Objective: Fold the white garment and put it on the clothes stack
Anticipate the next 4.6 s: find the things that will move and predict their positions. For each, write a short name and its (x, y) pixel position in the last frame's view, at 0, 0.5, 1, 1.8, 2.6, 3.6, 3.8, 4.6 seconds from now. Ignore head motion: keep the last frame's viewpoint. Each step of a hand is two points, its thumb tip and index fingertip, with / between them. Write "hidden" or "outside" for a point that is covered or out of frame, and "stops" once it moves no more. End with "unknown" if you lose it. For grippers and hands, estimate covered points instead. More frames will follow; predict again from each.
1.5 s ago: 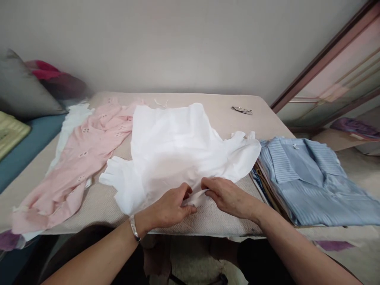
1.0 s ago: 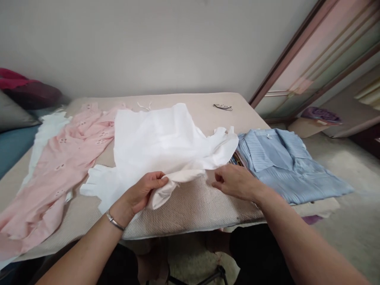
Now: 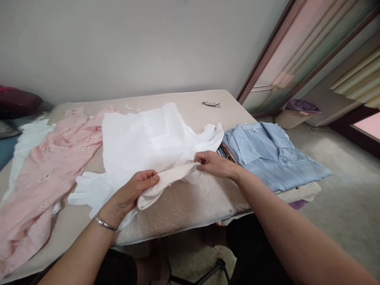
white short-sleeved blouse: (150, 154) (150, 151) (149, 152) (149, 154) (154, 160) stops
left hand: (161, 178)/(161, 180) (147, 166)/(148, 166) (137, 165)/(139, 166) (153, 175)/(154, 176) (176, 241)/(176, 223) (158, 217)/(166, 211) (157, 215)/(165, 211) (166, 222)/(169, 214)
right hand: (201, 168)/(200, 167) (194, 154)/(196, 151) (187, 150)/(187, 154) (198, 173)/(195, 169) (206, 190)/(204, 192) (205, 184)/(205, 185) (205, 184)/(206, 184) (206, 180)/(208, 181)

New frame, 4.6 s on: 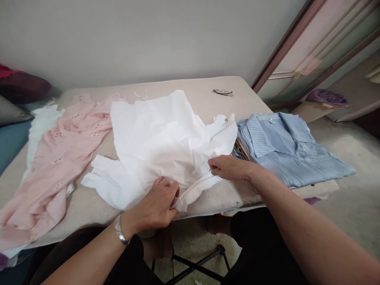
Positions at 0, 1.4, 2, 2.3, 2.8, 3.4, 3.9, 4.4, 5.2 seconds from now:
white short-sleeved blouse: (161, 147) (160, 142) (160, 142) (160, 142) (161, 149) (162, 152) (161, 152) (162, 153) (165, 155)
left hand: (173, 209)/(176, 201) (165, 177)/(168, 174) (164, 178)/(168, 174) (162, 180)/(165, 173) (178, 203)/(183, 203) (182, 217)/(185, 207) (182, 216)/(184, 204) (181, 198)/(182, 193) (113, 117)/(111, 119)
right hand: (214, 171)/(216, 172) (189, 167)/(188, 169) (187, 169)/(184, 170) (189, 171)/(185, 171) (207, 168)/(214, 166) (215, 168)/(216, 165) (222, 138)/(227, 145) (225, 133)/(226, 131) (195, 116)/(196, 119)

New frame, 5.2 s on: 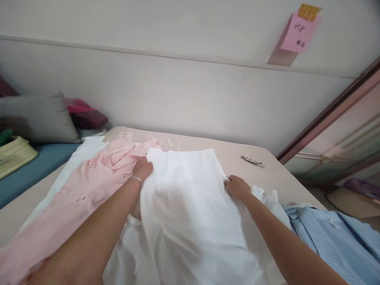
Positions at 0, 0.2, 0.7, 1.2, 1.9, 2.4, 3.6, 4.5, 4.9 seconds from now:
white short-sleeved blouse: (189, 222) (189, 219) (184, 219) (189, 217) (187, 211) (192, 218) (189, 217) (211, 213) (207, 224)
left hand: (149, 161)/(145, 162) (142, 163)/(142, 167) (146, 163)/(141, 170) (146, 164)/(144, 169) (145, 165)/(144, 169) unknown
right hand: (228, 182)/(229, 185) (231, 178)/(232, 181) (195, 160)/(200, 155) (213, 154)/(215, 155) (187, 187)/(188, 173) (175, 224)/(177, 200) (134, 180)/(149, 175) (180, 169)/(184, 165) (172, 260)/(165, 243)

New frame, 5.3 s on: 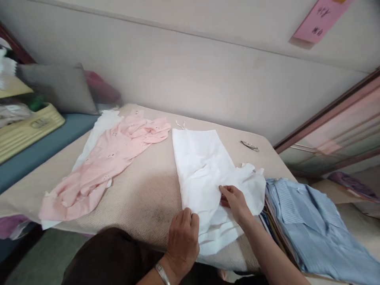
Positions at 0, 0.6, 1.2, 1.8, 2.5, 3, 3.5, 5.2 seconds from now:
white short-sleeved blouse: (208, 182) (212, 176) (207, 174) (205, 174) (204, 174) (202, 172) (197, 177) (204, 169)
left hand: (190, 223)/(196, 222) (175, 151)/(173, 158) (173, 136)/(169, 137) (171, 138)/(169, 134) (173, 137)/(173, 134) (173, 130)/(172, 128) (173, 131)/(175, 129) (184, 139)/(181, 135)
right hand: (220, 185)/(223, 188) (217, 190)/(220, 186) (210, 208)/(208, 211) (205, 215)/(206, 214) (198, 214)/(198, 212) (204, 192)/(206, 198) unknown

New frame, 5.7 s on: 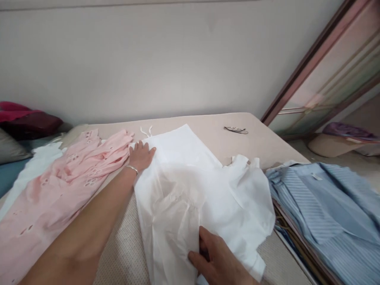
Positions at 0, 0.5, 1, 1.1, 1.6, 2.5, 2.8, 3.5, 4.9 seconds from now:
white short-sleeved blouse: (183, 194) (191, 196) (195, 193) (194, 194) (179, 197) (179, 196) (181, 195) (180, 196) (182, 215)
left hand: (154, 149)/(149, 145) (188, 142)/(185, 144) (203, 142)/(199, 140) (197, 142)/(194, 140) (179, 147)/(176, 145) (200, 211)/(198, 189) (177, 147)/(173, 144) (182, 148)/(179, 142) (154, 211)/(152, 198)
right hand: (191, 250)/(194, 249) (265, 211)/(273, 216) (259, 207)/(254, 213) (243, 220)/(239, 227) (203, 244)/(196, 237) (225, 229)/(221, 228) (234, 222)/(225, 204) (226, 245)/(211, 226) (248, 233)/(231, 226)

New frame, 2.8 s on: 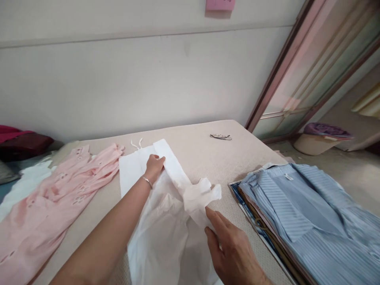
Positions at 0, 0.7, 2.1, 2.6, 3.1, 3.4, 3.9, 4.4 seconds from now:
white short-sleeved blouse: (166, 206) (167, 207) (167, 226) (168, 222) stops
left hand: (164, 158)/(161, 155) (170, 159)/(168, 153) (140, 225)/(139, 211) (160, 246)/(167, 221) (166, 252)/(172, 230) (176, 263)/(183, 259) (175, 264)/(183, 252) (178, 265)/(187, 256)
right hand: (212, 228)/(202, 212) (210, 253)/(195, 235) (228, 238)/(213, 233) (237, 245)/(220, 236) (220, 223)/(230, 227) (212, 255)/(210, 234) (230, 235)/(224, 230) (226, 225)/(235, 231)

